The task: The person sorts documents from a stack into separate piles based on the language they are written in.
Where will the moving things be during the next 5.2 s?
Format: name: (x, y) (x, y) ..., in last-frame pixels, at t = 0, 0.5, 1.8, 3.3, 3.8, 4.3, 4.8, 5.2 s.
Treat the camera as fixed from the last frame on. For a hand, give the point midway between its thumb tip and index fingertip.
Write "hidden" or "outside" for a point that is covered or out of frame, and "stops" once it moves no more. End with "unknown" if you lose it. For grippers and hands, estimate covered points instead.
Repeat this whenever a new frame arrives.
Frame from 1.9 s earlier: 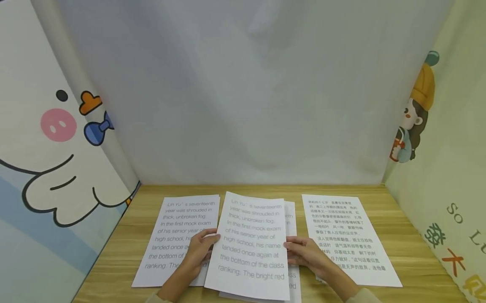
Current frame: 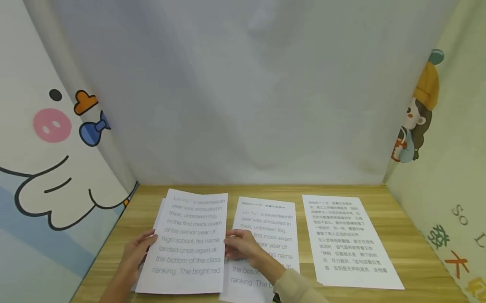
white sheet with English text: (189, 241) (180, 242) stops
left hand: (159, 228) (152, 231) (161, 228) (222, 235) (228, 236) (231, 238) (233, 238) (229, 234)
right hand: (222, 232) (213, 232) (234, 236) (295, 242) (293, 240) (291, 236) (290, 236) (294, 233)

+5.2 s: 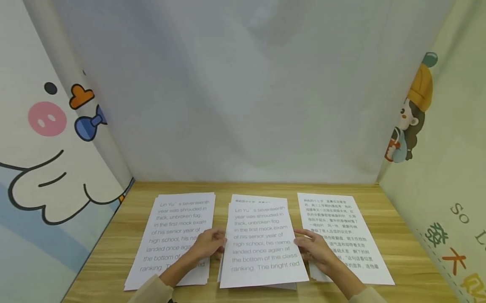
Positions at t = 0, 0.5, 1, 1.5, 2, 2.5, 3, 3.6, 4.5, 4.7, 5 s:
white sheet with English text: (261, 241) (262, 243) (261, 243) (258, 242) (251, 240) (240, 237) (229, 236) (218, 237) (188, 238) (181, 238) (177, 239)
left hand: (224, 231) (224, 227) (223, 226) (221, 229) (214, 226) (204, 222) (194, 222) (184, 223) (154, 226) (150, 227) (148, 228)
right hand: (289, 230) (289, 230) (288, 228) (286, 227) (281, 227) (270, 226) (259, 226) (249, 227) (219, 224) (214, 223) (210, 224)

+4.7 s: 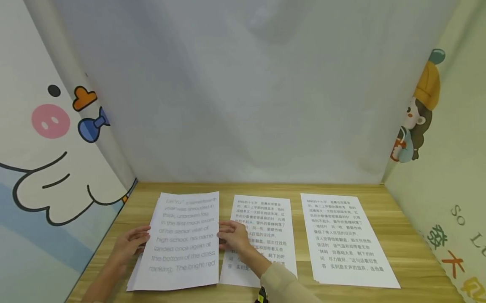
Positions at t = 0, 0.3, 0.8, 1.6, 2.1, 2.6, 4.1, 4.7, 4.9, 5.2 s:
left hand: (153, 227) (151, 229) (150, 227) (167, 218) (197, 222) (220, 240) (226, 240) (224, 237) (225, 239) (228, 239)
right hand: (217, 223) (213, 224) (210, 226) (236, 219) (265, 220) (286, 232) (287, 233) (293, 235) (294, 236) (296, 237)

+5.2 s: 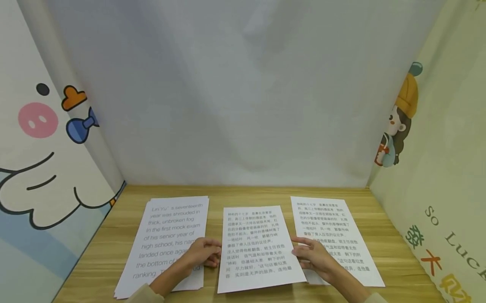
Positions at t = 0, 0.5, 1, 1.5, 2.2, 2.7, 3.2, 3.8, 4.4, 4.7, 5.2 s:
white sheet with Chinese text: (257, 247) (262, 250) (265, 250) (265, 250) (269, 245) (278, 241) (291, 237) (311, 234) (330, 226) (335, 227) (334, 237)
left hand: (219, 242) (225, 236) (232, 238) (230, 240) (234, 237) (243, 233) (256, 231) (275, 227) (292, 222) (298, 223) (297, 229)
right hand: (286, 239) (288, 240) (290, 240) (291, 243) (294, 239) (303, 238) (316, 237) (332, 235) (348, 227) (354, 227) (351, 233)

